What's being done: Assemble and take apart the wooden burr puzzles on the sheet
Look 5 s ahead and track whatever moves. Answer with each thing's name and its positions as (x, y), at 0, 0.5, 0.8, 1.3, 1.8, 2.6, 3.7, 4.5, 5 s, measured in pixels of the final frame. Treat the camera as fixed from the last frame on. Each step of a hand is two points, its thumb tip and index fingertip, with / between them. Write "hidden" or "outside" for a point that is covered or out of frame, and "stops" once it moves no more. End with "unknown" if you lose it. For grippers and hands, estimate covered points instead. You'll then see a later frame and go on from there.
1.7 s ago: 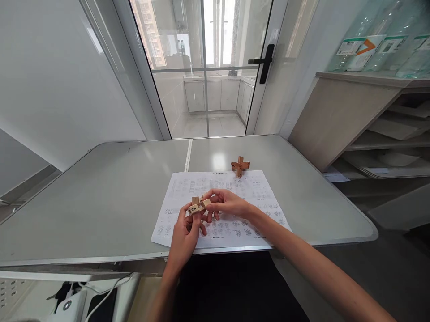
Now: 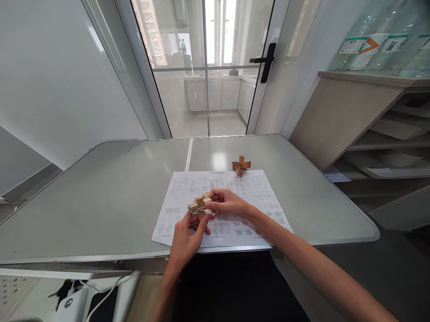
plain light wooden key bar: (194, 201) (194, 201) (194, 201) (194, 201) (194, 201) (208, 197) (206, 205) (198, 211) (200, 209)
left hand: (210, 215)/(209, 209) (211, 216)/(210, 212) (211, 217)/(209, 215) (211, 215)/(209, 212) (213, 221)/(202, 202) (203, 211)/(187, 200) (208, 215)/(194, 200) stops
right hand: (204, 207)/(210, 205) (205, 207)/(211, 206) (205, 207)/(210, 205) (204, 204)/(211, 207) (204, 200)/(214, 209) (206, 200)/(206, 197) (203, 207)/(209, 205) (204, 213)/(206, 213) (203, 203)/(201, 203)

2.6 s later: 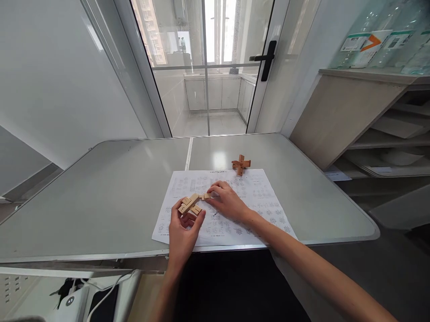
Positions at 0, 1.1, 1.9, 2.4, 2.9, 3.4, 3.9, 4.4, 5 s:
light wooden burr puzzle: (190, 207) (196, 208) (198, 211) (199, 210) (202, 213) (213, 180) (234, 173) stops
plain light wooden key bar: (208, 196) (206, 204) (198, 210) (199, 208) hidden hidden hidden hidden hidden
left hand: (203, 210)/(187, 199) (207, 214)/(194, 199) (207, 217)/(199, 199) (210, 218)/(197, 199) (211, 220)/(201, 199) (204, 211)/(191, 195) (203, 211)/(194, 200) (204, 212)/(199, 204) (206, 213)/(205, 210)
right hand: (206, 200)/(205, 196) (203, 206)/(209, 204) (204, 212)/(205, 213) (202, 202)/(200, 202) (204, 202)/(214, 210) (218, 176)/(218, 189) (229, 173)/(232, 175) (221, 179)/(226, 181) (217, 182)/(223, 185)

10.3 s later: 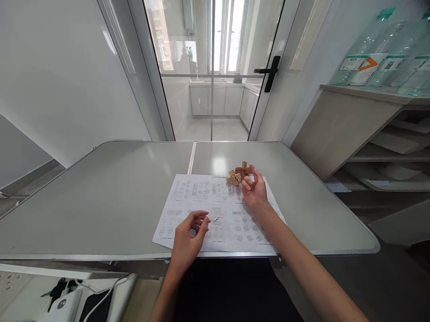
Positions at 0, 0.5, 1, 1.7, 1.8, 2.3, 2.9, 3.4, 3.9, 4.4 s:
brown wooden slat with T-shaped slot: (245, 171) (245, 172) (243, 174) (244, 177) (236, 184) (212, 219) (207, 222) stops
brown wooden slat with closed slot: (245, 167) (244, 169) (241, 171) (244, 176) (236, 181) (212, 219) (208, 220) (208, 220) (206, 218) (203, 213)
brown wooden slat with side notch: (246, 170) (246, 171) (245, 172) (244, 178) (236, 185) (214, 219) (207, 224) (206, 224) (203, 223) (206, 217)
left hand: (208, 218)/(208, 216) (209, 218)/(209, 216) (209, 219)/(209, 216) (209, 219)/(209, 216) (209, 219)/(208, 216) (223, 235)/(206, 201) (220, 234)/(203, 207) (220, 232)/(202, 207) (220, 232)/(202, 204) (215, 227)/(211, 219)
right hand: (253, 168)/(251, 166) (256, 171)/(254, 170) (258, 174)/(255, 170) (254, 170)/(257, 186) (245, 174)/(252, 189) (215, 205)/(228, 217) (215, 213)/(213, 213) (212, 211)/(213, 211) (211, 213)/(210, 213) (211, 211)/(209, 210)

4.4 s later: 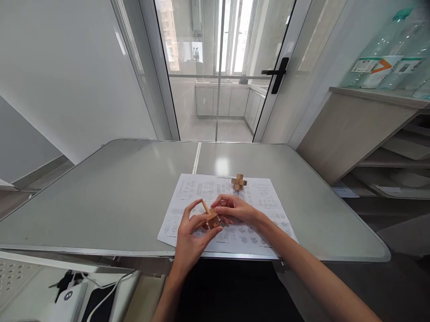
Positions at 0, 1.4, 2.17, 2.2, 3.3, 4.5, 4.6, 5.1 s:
brown wooden slat with T-shaped slot: (212, 220) (222, 286) (213, 262) (214, 262) (188, 208) (192, 188) stops
brown wooden slat with closed slot: (208, 212) (211, 204) (212, 203) (213, 204) (214, 202) (214, 197) (215, 196) (208, 199)
brown wooden slat with side notch: (212, 216) (208, 206) (209, 205) (209, 206) (209, 204) (212, 198) stops
left hand: (220, 226)/(216, 218) (204, 215)/(208, 229) (203, 279)/(213, 263) (203, 278)/(215, 262) (186, 190)/(185, 189) (220, 214)/(215, 178) (222, 213)/(217, 180) (215, 214)/(212, 185)
right hand: (216, 211)/(213, 210) (215, 201)/(216, 200) (216, 198)/(217, 198) (216, 198)/(217, 198) (217, 195)/(218, 197) (220, 192)/(221, 193) stops

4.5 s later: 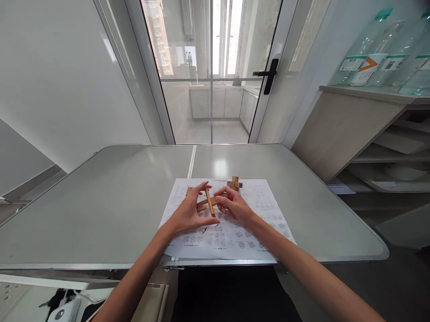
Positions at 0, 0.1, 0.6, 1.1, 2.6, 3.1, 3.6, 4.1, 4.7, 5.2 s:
light wooden burr puzzle: (234, 184) (234, 184) (234, 184) (234, 184) (234, 184) (234, 184) (234, 185) (234, 186) (199, 216) (191, 218)
brown wooden slat with closed slot: (210, 203) (210, 202) (203, 205) (185, 205) (178, 202) stops
brown wooden slat with side notch: (208, 204) (208, 203) (207, 203) (215, 197) (195, 203) (194, 198) stops
left hand: (217, 220)/(210, 183) (218, 219)/(213, 184) (211, 220)/(208, 190) (194, 217)/(187, 188) (186, 212)/(180, 189) (185, 211)/(180, 189) (184, 217)/(179, 196) (186, 227)/(186, 205) (201, 227)/(202, 202) (211, 222)/(208, 206)
right hand: (216, 197)/(217, 197) (215, 196)/(217, 197) (215, 197)/(219, 197) (225, 192)/(227, 193) (195, 211)/(191, 192) (196, 211)/(188, 189) (224, 199)/(212, 188) (233, 194)/(228, 181) (208, 229)/(194, 208) (204, 224)/(188, 212)

